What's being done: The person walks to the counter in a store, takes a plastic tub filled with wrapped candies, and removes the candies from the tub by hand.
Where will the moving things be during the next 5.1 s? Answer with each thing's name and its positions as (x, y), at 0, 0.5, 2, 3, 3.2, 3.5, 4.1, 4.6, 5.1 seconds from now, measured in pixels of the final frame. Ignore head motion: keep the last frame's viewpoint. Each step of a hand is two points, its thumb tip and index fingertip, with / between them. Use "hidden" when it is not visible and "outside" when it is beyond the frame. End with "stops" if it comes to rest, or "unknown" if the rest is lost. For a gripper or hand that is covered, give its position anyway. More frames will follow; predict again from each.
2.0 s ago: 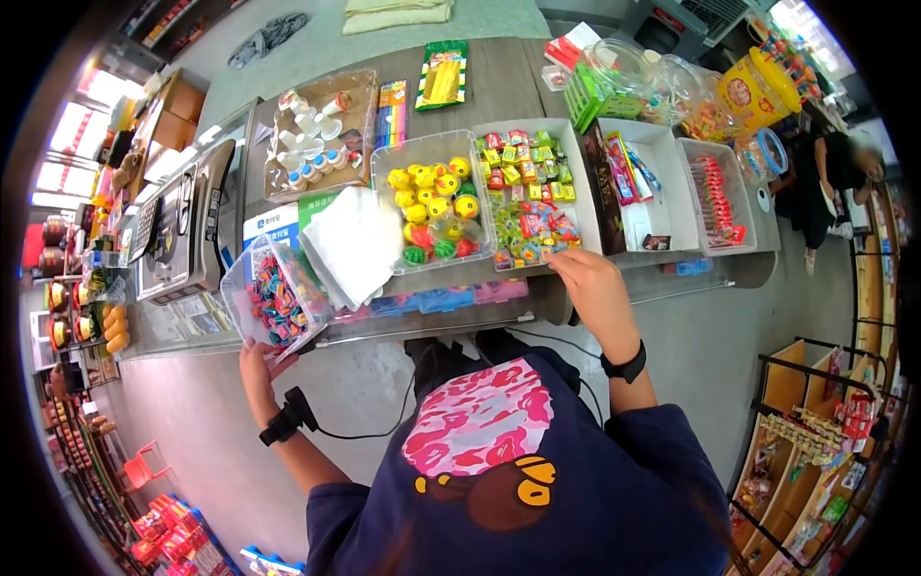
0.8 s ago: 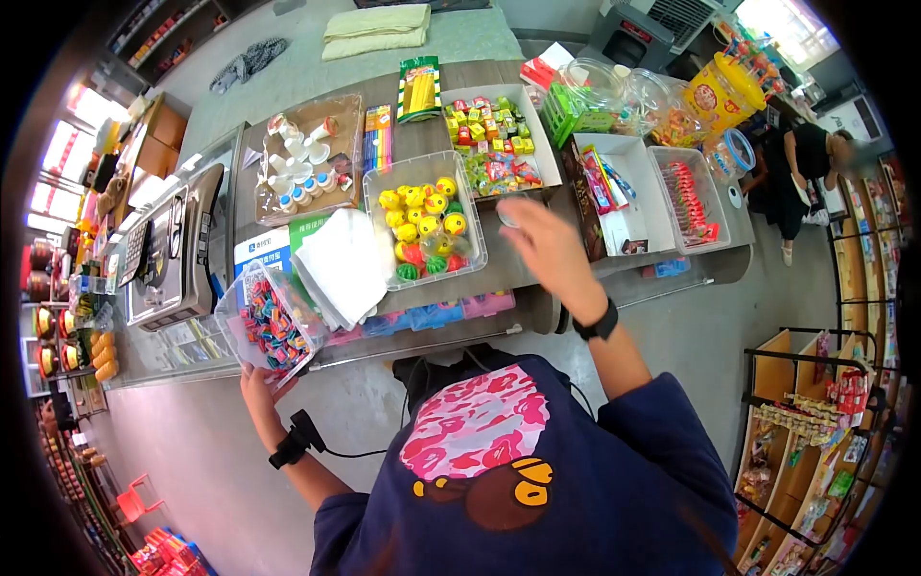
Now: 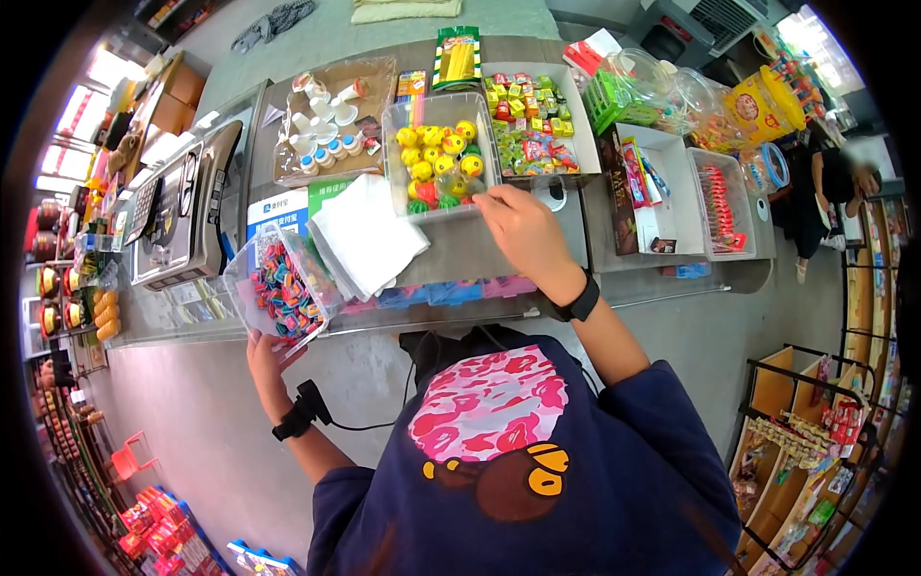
clear plastic tub of wrapped candies: (282, 289) (282, 290) (545, 256) (552, 259) stops
clear tub of yellow toy balls: (440, 157) (432, 128) stops
small red and blue candy packet: hidden hidden hidden hidden hidden hidden hidden (543, 215) (549, 135)
left hand: (272, 334)/(267, 317) (274, 339)/(272, 319) (522, 300)/(508, 241) (525, 303)/(507, 247) (522, 301)/(493, 246) (530, 276)/(518, 219) (551, 268)/(557, 261) (539, 213)/(537, 214) (550, 136)/(547, 130)
right hand: (485, 210)/(481, 197) (472, 177)/(464, 161) (551, 284)/(526, 216) (577, 249)/(566, 228) (577, 271)/(567, 243) (563, 278)/(556, 262) (592, 250)/(586, 223) (588, 256)/(582, 236) (587, 259)/(581, 241)

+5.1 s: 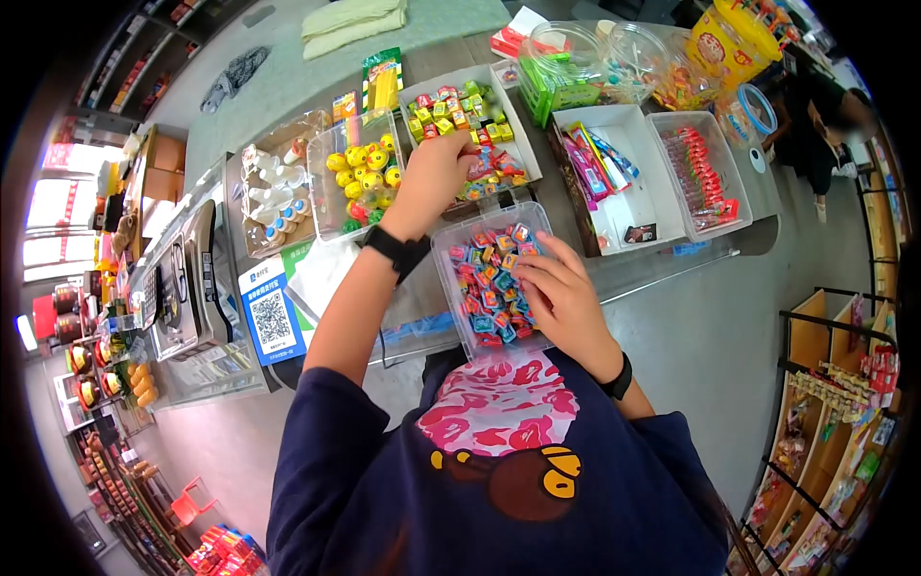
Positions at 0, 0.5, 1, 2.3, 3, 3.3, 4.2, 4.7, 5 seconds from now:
left hand: (473, 153)/(469, 147) (456, 217)/(454, 177) (447, 270)/(423, 234) (461, 280)/(462, 270) (448, 286)/(424, 247) (449, 286)/(424, 239) (453, 285)/(436, 242) stops
right hand: (530, 283)/(517, 267) (540, 276)/(520, 259) (541, 260)/(519, 241) (508, 277)/(499, 267) (509, 328)/(476, 319) (507, 309)/(475, 294) (527, 308)/(489, 271) (512, 267)/(496, 261) (525, 301)/(520, 297)

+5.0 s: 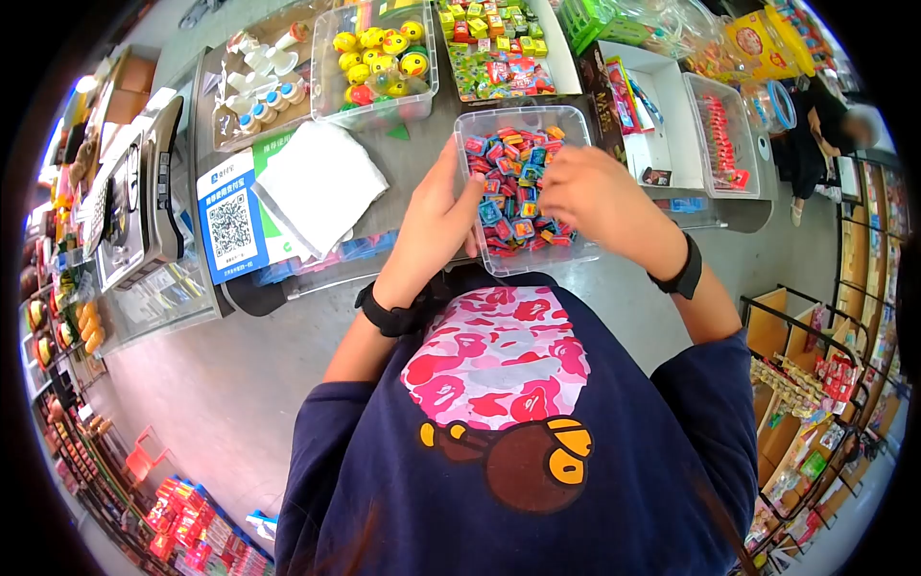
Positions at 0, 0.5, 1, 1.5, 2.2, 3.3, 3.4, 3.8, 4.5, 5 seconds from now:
red and blue candy packet: hidden hidden (516, 185) (442, 173) (528, 177) hidden hidden hidden hidden hidden
left hand: (487, 175)/(463, 131) (490, 178)/(460, 135) (524, 195)/(512, 169) (464, 168)/(464, 168) (546, 195)/(534, 176) (511, 105)/(502, 49) (486, 170)/(461, 103) (486, 224)/(474, 159) (489, 222)/(477, 154) (488, 222)/(481, 156)
right hand: (554, 214)/(550, 208) (555, 194)/(558, 184) (543, 186)/(536, 175) (509, 248)/(509, 233) (549, 191)/(551, 184) (632, 198)/(632, 186) (623, 194)/(624, 178) (560, 226)/(546, 217) (538, 230)/(528, 203) (541, 249)/(522, 223)

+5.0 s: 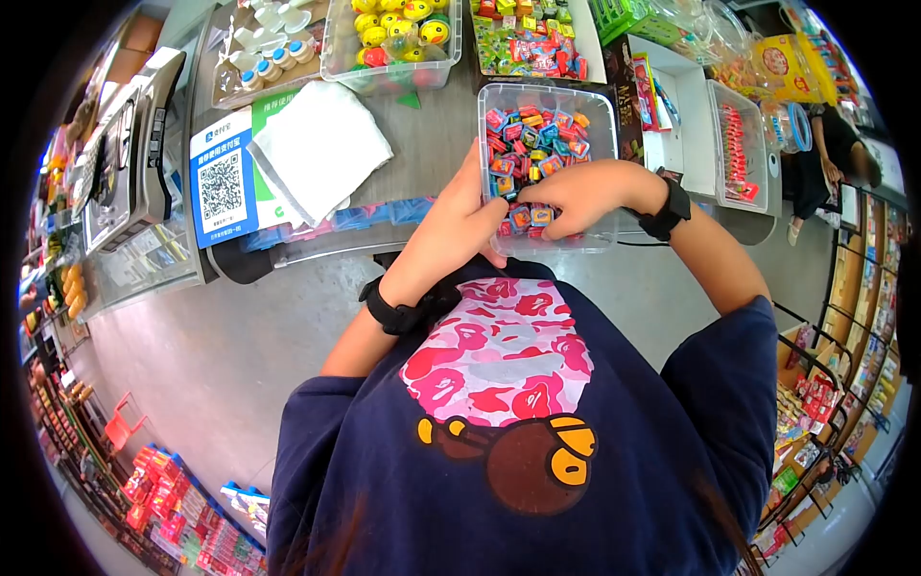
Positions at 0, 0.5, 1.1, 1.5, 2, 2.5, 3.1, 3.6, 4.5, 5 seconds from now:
bunch of red and blue candy packets: hidden hidden hidden hidden (517, 151) (497, 146) (475, 156) (484, 154) (515, 106) (482, 102)
left hand: (498, 202)/(497, 133) (499, 197)/(498, 136) (496, 197)/(499, 139) (496, 188)/(496, 133) (495, 175)/(474, 125) (503, 160)/(492, 135) (488, 164)/(474, 145) (484, 167)/(477, 145) (530, 121)/(530, 80) (512, 93)/(506, 75)
right hand: (548, 237)/(529, 207) (525, 237)/(530, 221) (508, 238)/(530, 226) (527, 227)/(516, 201) (534, 155)/(525, 144) (556, 155)/(520, 116) (554, 165)/(549, 144) (548, 216)/(540, 202) (539, 134)/(530, 105) (592, 127)/(578, 101)

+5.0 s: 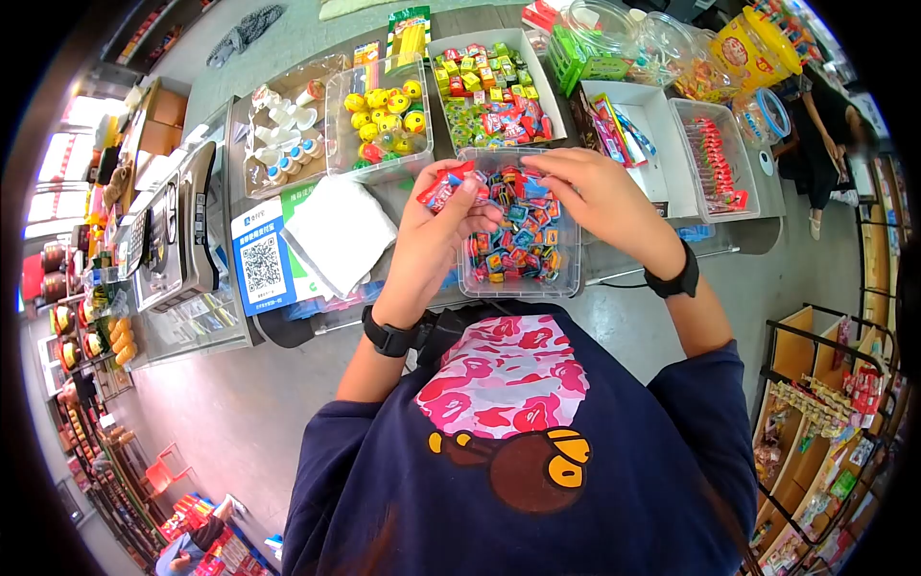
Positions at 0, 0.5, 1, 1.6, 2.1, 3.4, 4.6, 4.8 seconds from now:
bunch of red and blue candy packets: (448, 186) (440, 187) (483, 99) (520, 119) stops
left hand: (464, 176)/(462, 159) (463, 173)/(473, 164) (509, 115)/(511, 97) (491, 130)/(484, 79) (466, 222)/(456, 166) (465, 225)/(449, 169) stops
right hand: (546, 185)/(530, 165) (531, 187)/(532, 161) (588, 194)/(575, 168) (629, 216)/(625, 192) (516, 250)/(499, 184) (545, 227)/(513, 185) (555, 242)/(555, 235) (550, 250)/(551, 241)

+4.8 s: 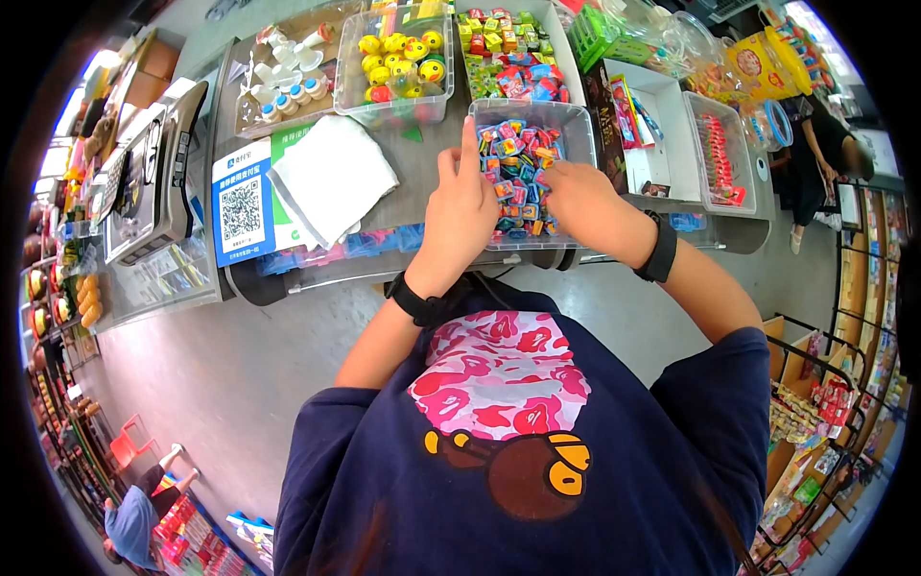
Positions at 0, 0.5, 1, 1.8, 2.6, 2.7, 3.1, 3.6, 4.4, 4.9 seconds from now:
left hand: (479, 177)/(464, 118) (480, 176)/(463, 116) (485, 178)/(468, 114) (498, 192)/(463, 147) (266, 491)/(189, 465) unknown
right hand: (557, 214)/(559, 206) (556, 205)/(555, 195) (569, 178)/(574, 165) (604, 173)/(597, 149) (561, 199)/(547, 184) (568, 196)/(554, 180) (567, 193)/(555, 179) (560, 191)/(550, 182) (527, 226)/(500, 210) (544, 194)/(524, 177)

